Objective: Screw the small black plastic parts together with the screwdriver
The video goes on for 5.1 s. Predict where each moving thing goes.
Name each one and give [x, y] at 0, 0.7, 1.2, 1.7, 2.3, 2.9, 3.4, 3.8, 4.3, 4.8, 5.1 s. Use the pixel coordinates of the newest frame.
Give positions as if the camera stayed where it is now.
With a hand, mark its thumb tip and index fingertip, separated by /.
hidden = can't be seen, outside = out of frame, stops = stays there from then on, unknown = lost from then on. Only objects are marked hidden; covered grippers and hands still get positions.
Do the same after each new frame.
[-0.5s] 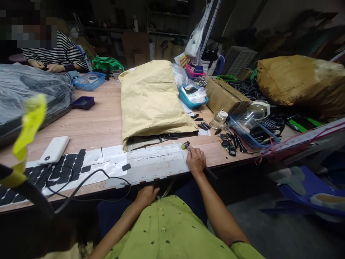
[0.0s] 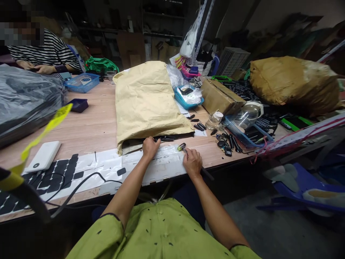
small hammer with yellow-green tip: [183, 147] [183, 147] [181, 150] [169, 159] [178, 149] [185, 146] stops
small black plastic part: [156, 139] [158, 161] [160, 161] [161, 161] [162, 161] [163, 164] hidden hidden hidden hidden hidden
small black plastic part: hidden hidden hidden hidden hidden hidden hidden hidden hidden [156, 142] [156, 159]
left hand: [158, 139]/[156, 141] [156, 166]/[158, 162] [159, 163]/[160, 160] [160, 163]/[162, 161] [162, 163]/[163, 160] [160, 164]/[161, 167] [160, 189]/[163, 187] [153, 146]/[154, 145] [160, 138]/[158, 140] [155, 146]/[154, 146] [152, 164]/[152, 162]
right hand: [187, 154]/[184, 149] [187, 154]/[184, 149] [185, 157]/[180, 151] [175, 165]/[169, 159] [183, 155]/[177, 151] [189, 152]/[187, 147] stops

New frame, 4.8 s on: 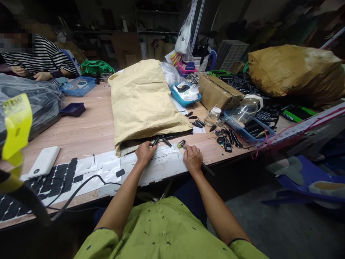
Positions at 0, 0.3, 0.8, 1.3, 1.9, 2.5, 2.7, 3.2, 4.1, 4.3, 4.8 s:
small hammer with yellow-green tip: [182, 145] [183, 144] [181, 146] [165, 157] [165, 154] [186, 146] [186, 145] [185, 145] [184, 145] [185, 145] [166, 156]
small black plastic part: [155, 142] [156, 159] [159, 159] [157, 160] [159, 159] [160, 160] [156, 175] hidden hidden hidden hidden
small black plastic part: [167, 142] [167, 142] [167, 142] [167, 142] [167, 142] [167, 142] [167, 142] [167, 142] [157, 157] [154, 160] [156, 161]
left hand: [154, 146]/[153, 146] [152, 165]/[152, 162] [154, 162]/[156, 159] [156, 162]/[157, 159] [156, 162]/[157, 159] [155, 162]/[157, 163] [161, 187]/[161, 183] [166, 159]/[164, 162] [156, 159]/[157, 156] [154, 162]/[156, 159] [156, 163]/[159, 159]
right hand: [186, 151]/[184, 146] [187, 151]/[185, 146] [185, 153]/[180, 147] [170, 162]/[164, 158] [171, 159]/[164, 155] [190, 151]/[187, 146] [190, 151]/[187, 146] [188, 152]/[186, 146] [188, 151]/[186, 146] [189, 151]/[186, 146] [171, 162]/[165, 158]

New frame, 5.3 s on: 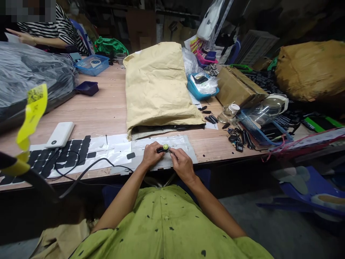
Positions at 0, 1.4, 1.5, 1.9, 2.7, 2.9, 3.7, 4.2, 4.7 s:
small hammer with yellow-green tip: [167, 148] [187, 140] [187, 140] [187, 140] [187, 139] [187, 139] [178, 145] [176, 147] [169, 150]
small black plastic part: hidden hidden hidden hidden [157, 137] [166, 151] [166, 150] [167, 150] [164, 151]
left hand: [162, 152]/[165, 150] [165, 177]/[166, 173] [163, 162]/[164, 159] [149, 126]/[146, 127] [154, 141]/[155, 138] [161, 155]/[164, 151] [165, 153]/[166, 150] stops
right hand: [173, 154]/[167, 149] [191, 145]/[188, 141] [191, 145]/[188, 141] [190, 146]/[187, 141] [190, 146]/[188, 141] [190, 145]/[188, 140] [183, 152]/[178, 148] [180, 154]/[174, 149] [175, 155]/[169, 150]

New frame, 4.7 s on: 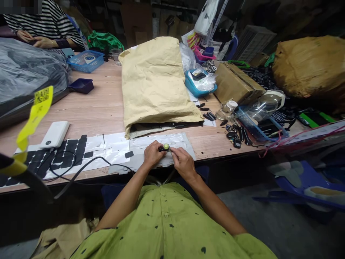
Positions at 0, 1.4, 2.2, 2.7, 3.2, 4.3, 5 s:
small hammer with yellow-green tip: [168, 147] [188, 137] [187, 137] [188, 137] [178, 143] [175, 143] [191, 137]
small black plastic part: hidden hidden [155, 135] [163, 147] [164, 147] [165, 147] [169, 160]
left hand: [164, 151]/[165, 149] [166, 171]/[167, 167] [156, 137]/[157, 136] [162, 149]/[163, 146] [163, 149]/[165, 145] [165, 149]/[166, 146] [167, 160]/[169, 158]
right hand: [174, 153]/[168, 148] [192, 143]/[190, 138] [191, 143]/[188, 139] [191, 143]/[188, 138] [183, 149]/[178, 144] [180, 148]/[174, 144] [195, 143]/[192, 138]

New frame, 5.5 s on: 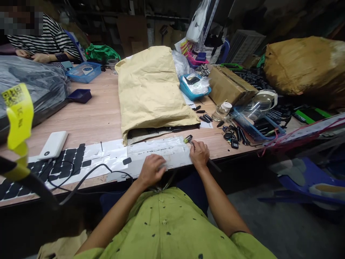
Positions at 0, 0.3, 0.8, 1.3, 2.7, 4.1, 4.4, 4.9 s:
small black plastic part: hidden hidden [148, 135] [161, 151] [163, 153] hidden hidden hidden
left hand: [164, 165]/[166, 162] [146, 130]/[146, 133] [148, 139]/[147, 137] [161, 153]/[162, 151] [163, 155]/[164, 152] [138, 142]/[142, 137] [131, 138]/[137, 136] [168, 153]/[171, 148]

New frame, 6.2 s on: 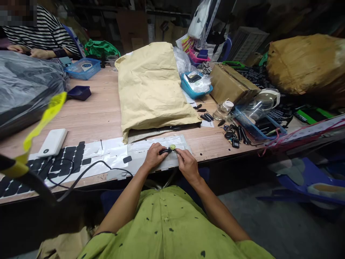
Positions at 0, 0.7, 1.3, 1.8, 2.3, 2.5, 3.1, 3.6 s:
small hammer with yellow-green tip: [174, 148] [190, 139] stops
small black plastic part: [165, 150] [167, 151] [163, 176] [161, 176] hidden hidden hidden hidden
left hand: [166, 153]/[168, 150] [167, 153]/[168, 150] [163, 181]/[166, 177] [161, 180]/[165, 177] [153, 129]/[149, 131] [152, 130]/[149, 131] [158, 152]/[160, 149] [162, 153]/[164, 149]
right hand: [180, 154]/[173, 149] [195, 145]/[191, 140] stops

